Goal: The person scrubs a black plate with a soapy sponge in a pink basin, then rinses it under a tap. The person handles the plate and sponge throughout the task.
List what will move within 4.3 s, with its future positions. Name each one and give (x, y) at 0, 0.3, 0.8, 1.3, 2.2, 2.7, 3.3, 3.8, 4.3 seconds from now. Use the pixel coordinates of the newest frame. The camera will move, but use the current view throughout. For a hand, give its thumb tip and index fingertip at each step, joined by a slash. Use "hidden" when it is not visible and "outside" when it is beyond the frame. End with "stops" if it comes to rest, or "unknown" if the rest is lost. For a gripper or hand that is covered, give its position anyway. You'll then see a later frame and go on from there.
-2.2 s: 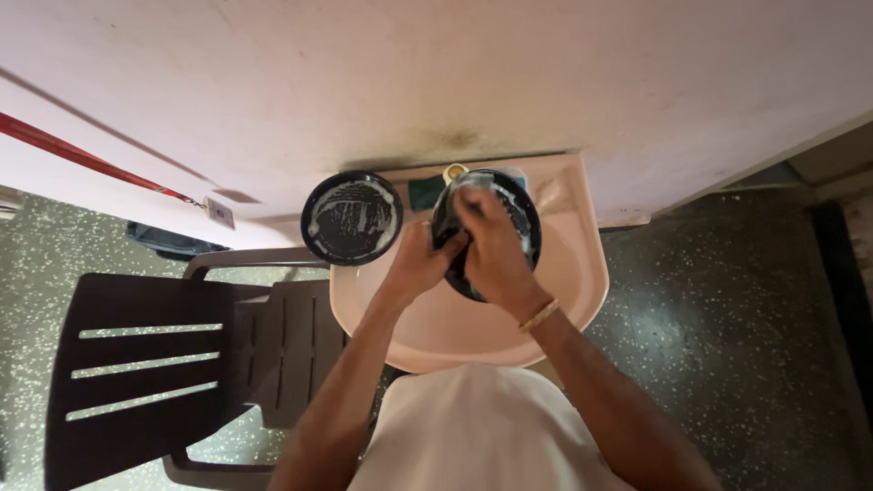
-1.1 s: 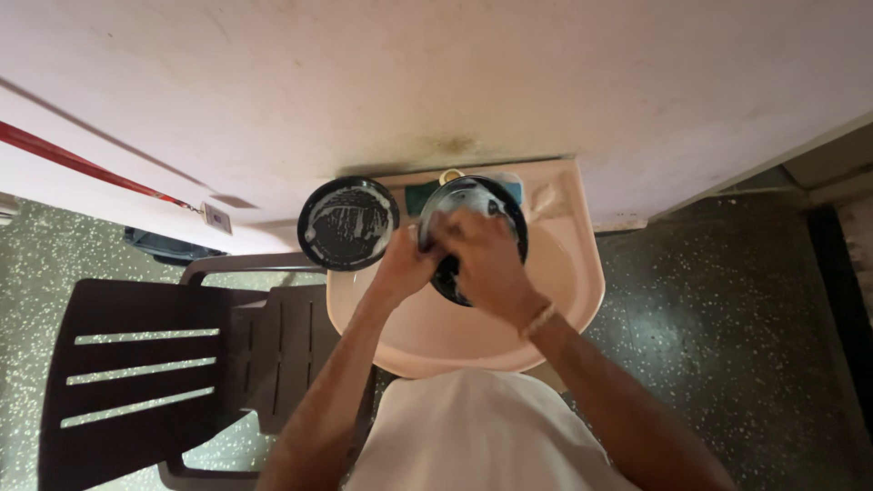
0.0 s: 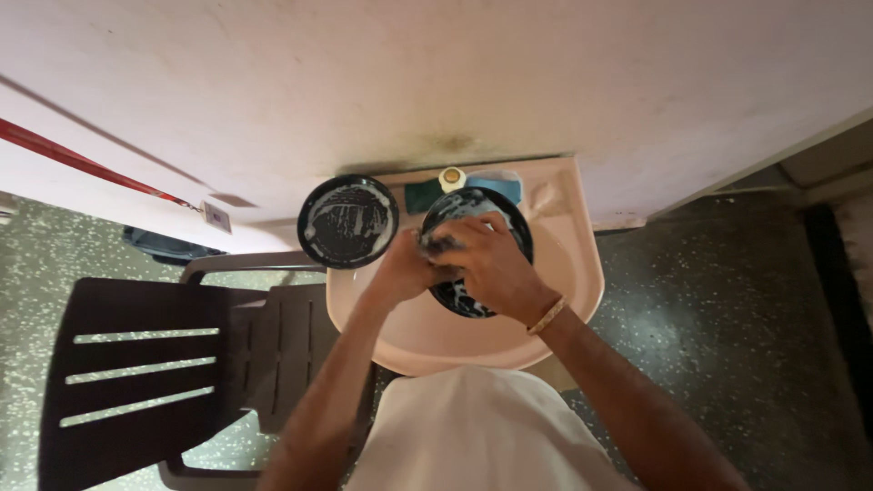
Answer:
black plate: (476, 251) (473, 244) (467, 234) (463, 230) (472, 212) (473, 225) (456, 226) (452, 241) (439, 228)
soapy sponge: (435, 244) (437, 205) (432, 206) (423, 229) (422, 223) (450, 195) (414, 234) (438, 189) (399, 219)
left hand: (458, 275)/(448, 251) (450, 255)/(442, 234) (444, 247)/(440, 237) (440, 251)/(433, 209) (451, 249)/(443, 216) (454, 246)/(451, 217) (436, 240)/(432, 225) (428, 243)/(426, 217) (418, 228)/(414, 204)
right hand: (465, 272)/(432, 267) (458, 257)/(433, 201) (445, 257)/(427, 203) (469, 263)/(416, 237) (458, 261)/(412, 225) (461, 252)/(433, 196) (431, 269)/(397, 222) (452, 249)/(426, 196) (411, 267)/(389, 215)

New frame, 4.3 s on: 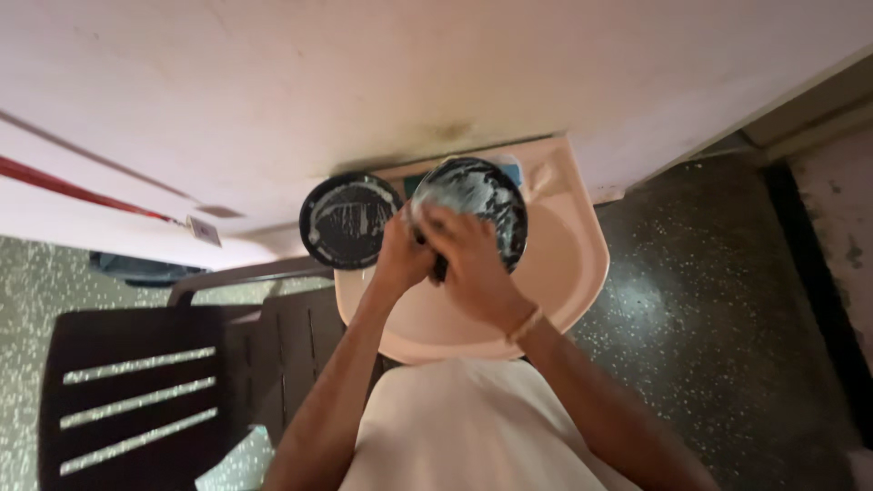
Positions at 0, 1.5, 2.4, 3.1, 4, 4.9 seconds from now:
black plate: (469, 220) (478, 236) (487, 239) (480, 230) (486, 221) (490, 226)
soapy sponge: (427, 214) (443, 224) (463, 202) (470, 192) (463, 205) (454, 205)
left hand: (447, 222)/(442, 198) (455, 231)/(452, 203) (466, 238)/(462, 214) (461, 229)/(450, 207) (447, 210)/(448, 195) (462, 249)/(447, 192)
right hand: (443, 261)/(418, 212) (464, 263)/(436, 215) (487, 259)/(464, 202) (499, 255)/(462, 198) (483, 247)/(451, 216) (476, 231)/(451, 199)

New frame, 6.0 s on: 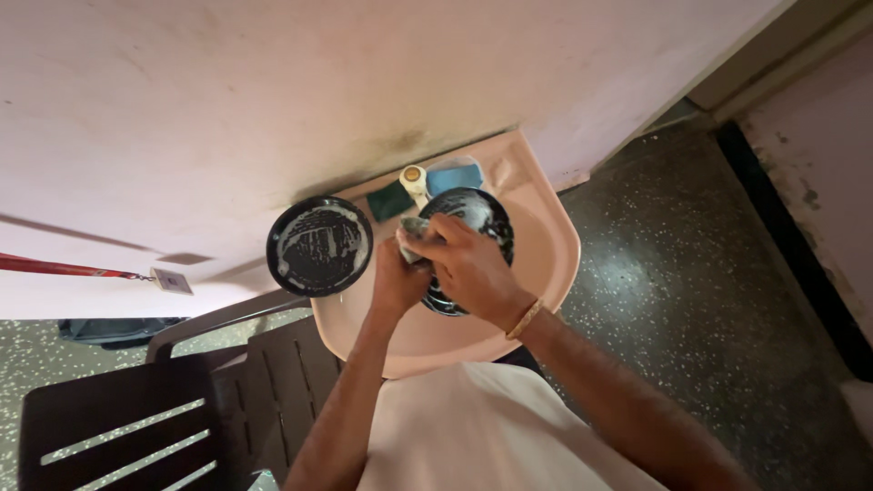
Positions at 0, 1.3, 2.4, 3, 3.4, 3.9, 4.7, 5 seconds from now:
black plate: (462, 251) (444, 233) (452, 224) (457, 231) (437, 228) (445, 234) (423, 231) (436, 239)
soapy sponge: (413, 239) (465, 194) (454, 182) (420, 191) (462, 206) (477, 220) (460, 234) (472, 212)
left hand: (432, 251)/(430, 244) (422, 231)/(415, 218) (403, 210)/(405, 231) (410, 211)/(401, 235) (396, 212)/(397, 215) (403, 220)/(396, 239) (380, 220)/(381, 236) (380, 217)/(379, 254)
right hand: (435, 255)/(398, 236) (472, 240)/(457, 178) (471, 238)/(452, 174) (433, 245)/(407, 203) (468, 256)/(478, 204) (449, 267)/(476, 219) (467, 256)/(474, 238) (475, 237)/(467, 208)

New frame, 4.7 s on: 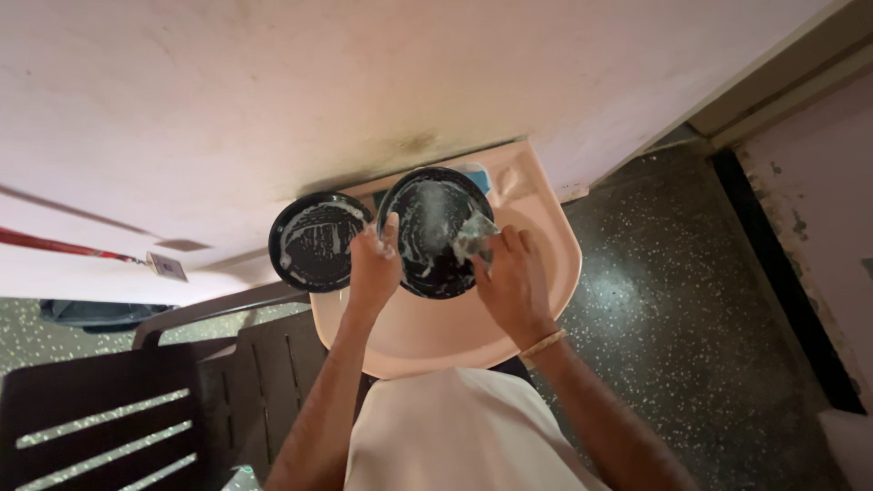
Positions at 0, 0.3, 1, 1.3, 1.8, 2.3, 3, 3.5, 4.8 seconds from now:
black plate: (435, 232) (447, 240) (467, 247) (470, 251) (476, 247) (475, 249) (474, 253) (478, 245) (465, 246)
soapy sponge: (473, 237) (488, 216) (456, 206) (444, 225) (454, 229) (445, 236) (441, 229) (452, 214) (439, 238)
left hand: (394, 217)/(392, 233) (394, 214)/(389, 250) (415, 212)/(415, 240) (419, 212)/(420, 236) (431, 212)/(430, 225) (425, 207)/(424, 235) (420, 212)/(423, 233) (422, 208)/(423, 226) (420, 206)/(419, 224)
right hand: (478, 260)/(486, 242) (489, 241)/(483, 213) (458, 245)/(452, 206) (451, 241)/(441, 228) (461, 259)/(436, 231) (448, 264)/(435, 241) (458, 262)/(438, 243) (464, 253)/(445, 230) (447, 267)/(427, 255)

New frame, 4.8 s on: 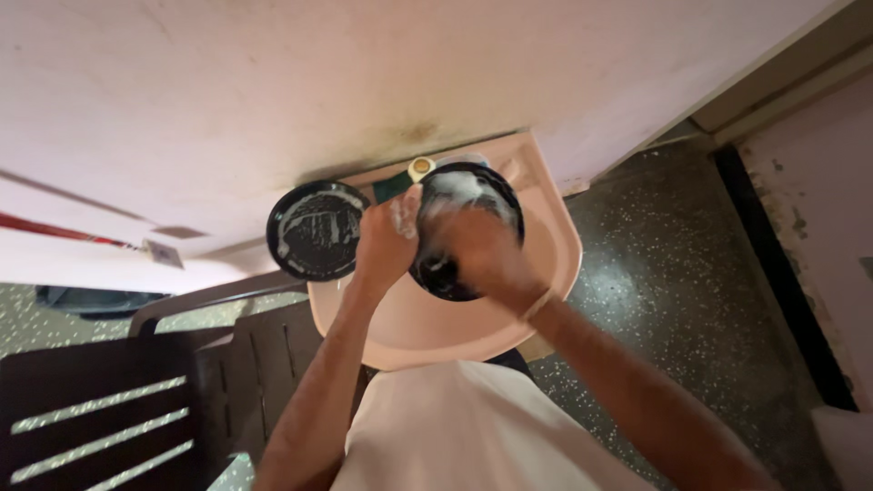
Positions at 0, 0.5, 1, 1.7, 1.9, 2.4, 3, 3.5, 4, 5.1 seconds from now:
black plate: (465, 232) (469, 230) (472, 227) (464, 221) (471, 223) (478, 219) (474, 210) (462, 206) (463, 182) (485, 202)
soapy sponge: (439, 222) (432, 234) (439, 215) (444, 237) (444, 250) (473, 214) (456, 244) (480, 255) (453, 236) (458, 215)
left hand: (420, 190)/(419, 208) (420, 187)/(418, 208) (411, 193)/(413, 205) (412, 189)/(412, 215) (414, 188)/(413, 208) (423, 190)/(420, 208) (418, 181)/(412, 202) (406, 172)/(400, 207) (416, 181)/(423, 220) (433, 179)/(438, 194)
right hand: (448, 252)/(427, 239) (447, 259)/(426, 249) (444, 244)/(428, 235) (469, 239)/(447, 228) (471, 265)/(444, 259) (501, 246)/(476, 242) (490, 259)/(465, 256) (496, 289)/(468, 259) (466, 260)/(446, 238) (486, 252)/(453, 230)

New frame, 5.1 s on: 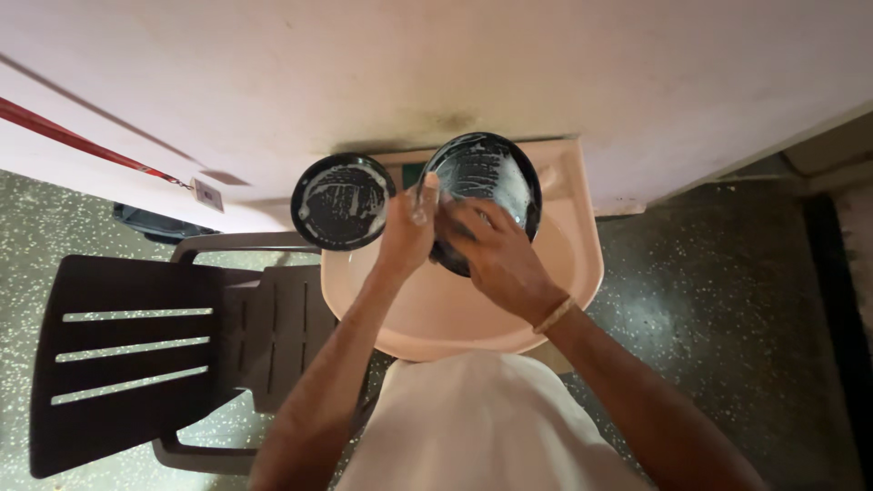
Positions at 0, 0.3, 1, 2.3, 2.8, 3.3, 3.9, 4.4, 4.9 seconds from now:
black plate: (479, 203) (479, 202) (467, 194) (451, 183) (455, 193) (485, 202) (485, 204) (455, 189) (461, 189)
soapy sponge: (449, 211) (451, 201) (448, 221) (465, 199) (458, 188) (481, 194) (462, 228) (428, 236) (455, 239)
left hand: (427, 171)/(436, 187) (424, 175)/(435, 199) (423, 165)/(423, 206) (397, 162)/(403, 200) (406, 167)/(415, 205) (439, 178)/(446, 210) (437, 192)/(447, 227) (406, 166)/(412, 199) (408, 168)/(413, 207)
right hand: (472, 253)/(440, 225) (467, 247)/(443, 218) (480, 253)/(440, 229) (479, 234)/(451, 211) (479, 228)/(448, 187) (492, 237)/(464, 217) (498, 255)/(462, 234) (465, 264)/(434, 251) (474, 258)/(442, 250)

